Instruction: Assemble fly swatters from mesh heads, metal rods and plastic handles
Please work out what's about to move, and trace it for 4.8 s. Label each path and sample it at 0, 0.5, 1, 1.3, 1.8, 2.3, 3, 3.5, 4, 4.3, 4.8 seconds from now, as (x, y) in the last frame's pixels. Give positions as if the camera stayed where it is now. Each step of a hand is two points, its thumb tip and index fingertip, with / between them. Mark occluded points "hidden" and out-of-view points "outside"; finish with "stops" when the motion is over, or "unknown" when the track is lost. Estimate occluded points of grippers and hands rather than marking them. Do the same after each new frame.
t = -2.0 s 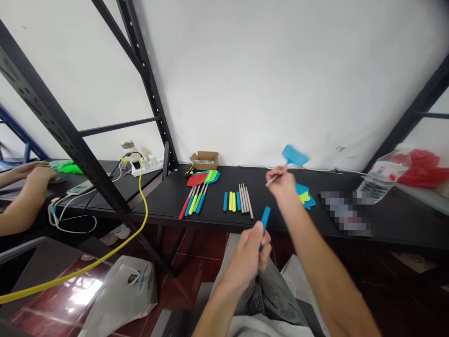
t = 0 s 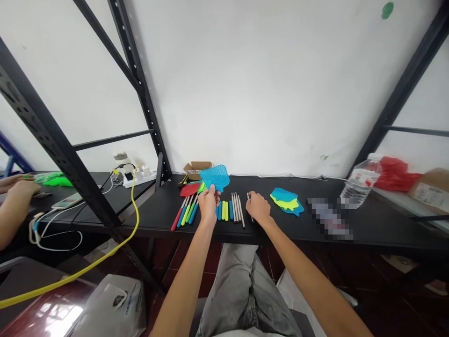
blue mesh swatter head: (215, 178) (262, 191) (279, 199) (283, 198) (283, 198) (283, 198) (283, 198) (283, 198) (283, 198) (283, 198) hidden
second blue mesh swatter head: (207, 188) (207, 188) (207, 188) (214, 188) (249, 174) (272, 158) (232, 179) (199, 173) (213, 184) (236, 190) (282, 198)
second metal rod: (197, 201) (197, 201) (197, 201) (208, 201) (248, 194) (264, 192) (251, 220) (250, 214) (250, 211) (248, 210) (245, 209)
second blue plastic handle: (193, 214) (193, 214) (193, 214) (206, 211) (247, 208) (226, 235) (217, 219) (213, 211) stops
left hand: (215, 184)/(216, 192) (226, 199)/(225, 205) (200, 211)/(193, 213) (208, 211)/(202, 215) (250, 212)/(252, 222) (227, 216)/(231, 230) (226, 195)/(229, 205) (210, 179)/(213, 184) (222, 190)/(225, 196) (243, 201)/(241, 213) (197, 211)/(191, 213)
right hand: (249, 200)/(249, 194) (271, 189)/(275, 183) (291, 195)/(291, 194) (262, 195)/(257, 197) (249, 184)/(246, 193) (264, 174)/(261, 179) (240, 194)/(241, 203) unknown

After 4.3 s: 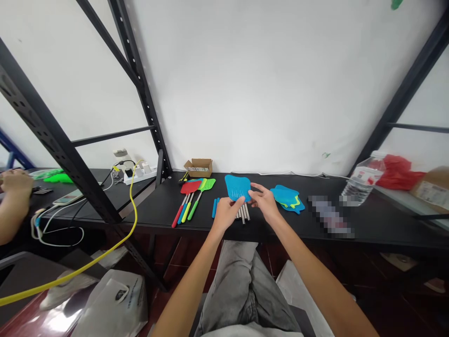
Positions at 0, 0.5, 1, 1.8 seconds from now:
second blue mesh swatter head: (238, 187) (283, 196) (288, 194) (288, 194)
green fly swatter: (199, 196) (200, 195) (235, 188) (253, 188)
left hand: (244, 198)/(242, 210) (198, 207)/(192, 209) (231, 206)/(227, 214) (248, 205)/(252, 221)
right hand: (249, 191)/(250, 184) (293, 194)/(293, 192) (257, 185)/(251, 190) (248, 181)/(251, 185)

